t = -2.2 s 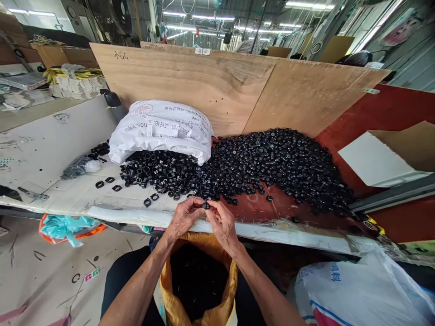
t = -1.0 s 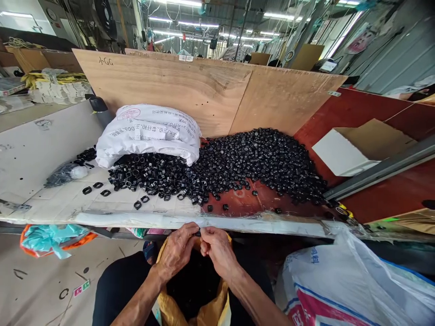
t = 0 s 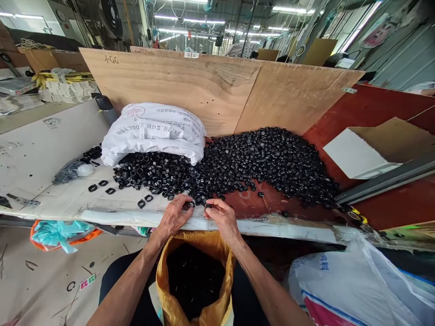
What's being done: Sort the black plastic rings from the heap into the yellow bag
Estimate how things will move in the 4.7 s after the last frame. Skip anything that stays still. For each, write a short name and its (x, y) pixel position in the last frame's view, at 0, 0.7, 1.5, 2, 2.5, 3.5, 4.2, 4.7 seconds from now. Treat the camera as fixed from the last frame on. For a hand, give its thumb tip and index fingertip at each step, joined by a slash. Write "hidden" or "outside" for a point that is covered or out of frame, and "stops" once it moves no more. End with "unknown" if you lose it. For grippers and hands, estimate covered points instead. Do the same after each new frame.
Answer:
black plastic ring: (191, 205) (194, 206) (193, 206) (191, 204) (191, 205) (197, 238) (190, 247) hidden
small black plastic piece: (208, 206) (197, 206) (194, 205) (192, 204) (192, 205) (197, 238) (190, 247) hidden
left hand: (190, 208)/(193, 201) (195, 210)/(192, 204) (193, 208)/(193, 205) (192, 208)/(190, 203) (191, 207)/(190, 203) (196, 244)/(194, 239) (190, 253)/(187, 248) (178, 244)/(176, 233)
right hand: (207, 208)/(207, 204) (199, 209)/(196, 204) (195, 209)/(194, 209) (195, 205)/(193, 203) (194, 208)/(194, 209) (200, 233)/(198, 242) (194, 244)/(190, 250) (194, 249)/(195, 253)

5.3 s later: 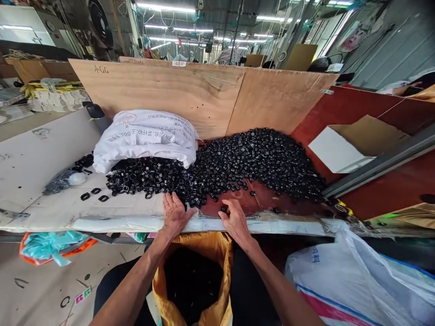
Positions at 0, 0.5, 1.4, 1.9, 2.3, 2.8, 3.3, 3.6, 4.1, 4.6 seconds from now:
black plastic ring: hidden (188, 214) (182, 210) (183, 202) (193, 209) (195, 210) stops
small black plastic piece: (224, 208) (203, 215) (211, 207) (215, 207) (201, 208) (197, 209) stops
left hand: (195, 207)/(175, 192) (189, 215)/(187, 211) (184, 212)/(184, 206) (184, 203)/(185, 198) (193, 213)/(192, 206) (195, 216)/(195, 207) (195, 215)/(194, 210) stops
right hand: (223, 211)/(221, 202) (203, 218)/(200, 214) (208, 209)/(210, 206) (212, 208)/(213, 205) (202, 211)/(198, 204) (198, 214)/(198, 209) (198, 213)/(195, 209) (197, 211)/(195, 206) (199, 209)/(197, 214) (198, 212)/(197, 214)

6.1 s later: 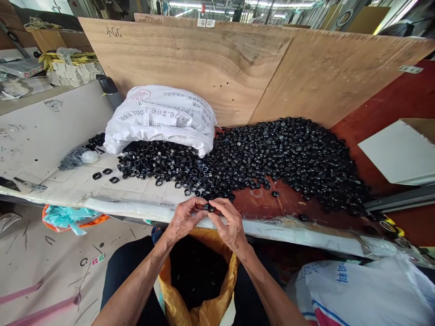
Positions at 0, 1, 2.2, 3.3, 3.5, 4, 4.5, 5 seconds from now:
black plastic ring: (209, 207) (208, 208) (207, 231) hidden hidden hidden hidden hidden
small black plastic piece: (210, 207) (209, 208) (209, 231) hidden hidden hidden hidden hidden
small black plastic piece: hidden hidden hidden (229, 202) (224, 205) (210, 207) (208, 209) (207, 205)
left hand: (207, 211)/(207, 206) (209, 212)/(210, 208) (208, 238)/(209, 232) (206, 204)/(207, 200) (206, 208)/(208, 203) (202, 210)/(200, 203) (203, 211)/(198, 210) (202, 208)/(200, 202)
right hand: (211, 211)/(207, 203) (212, 209)/(208, 208) (211, 235)/(208, 236) (230, 204)/(226, 200) (223, 207)/(221, 202) (211, 210)/(211, 203) (209, 213)/(209, 208) (208, 208)/(209, 205)

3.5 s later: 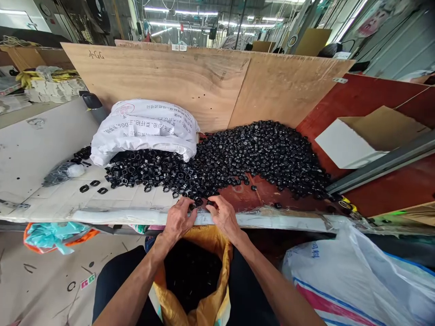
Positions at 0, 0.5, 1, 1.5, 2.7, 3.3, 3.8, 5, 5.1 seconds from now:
small black plastic piece: (210, 203) (195, 205) stops
left hand: (194, 208)/(196, 203) (189, 208)/(187, 203) (189, 210)/(185, 209) (188, 206)/(186, 202) (192, 209)/(192, 203) stops
right hand: (209, 205)/(207, 201) (196, 208)/(197, 201) (195, 210)/(196, 207) (194, 206)/(195, 204) (197, 207)/(192, 205) (194, 205)/(192, 202) (193, 202)/(200, 214) (194, 206)/(194, 200) (194, 208)/(192, 205)

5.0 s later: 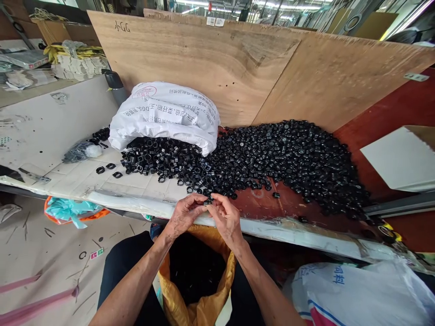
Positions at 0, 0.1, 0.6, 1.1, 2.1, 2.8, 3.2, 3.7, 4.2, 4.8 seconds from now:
black plastic ring: (208, 202) (209, 205) (208, 203) (208, 216) hidden hidden hidden hidden hidden hidden
small black plastic piece: (209, 202) (209, 205) (209, 203) (209, 216) hidden hidden hidden hidden hidden hidden
left hand: (208, 207)/(207, 201) (208, 208)/(208, 202) (207, 207)/(207, 200) (208, 220)/(208, 213) (203, 259)/(218, 252) (213, 201)/(217, 199) (219, 206)/(221, 202) stops
right hand: (210, 205)/(210, 198) (211, 207)/(208, 203) (213, 206)/(211, 209) (212, 219)/(208, 218) unknown

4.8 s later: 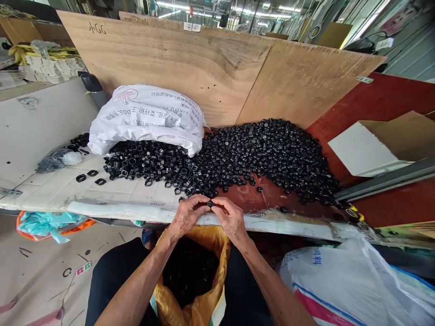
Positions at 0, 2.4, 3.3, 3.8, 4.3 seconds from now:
left hand: (208, 206)/(210, 202) (208, 204)/(204, 200) (207, 209)/(205, 211) (212, 199)/(210, 192) (209, 201)/(214, 199)
right hand: (214, 206)/(211, 202) (207, 201)/(206, 205) (224, 199)/(223, 199) (226, 193)/(225, 189) (232, 195)/(230, 190)

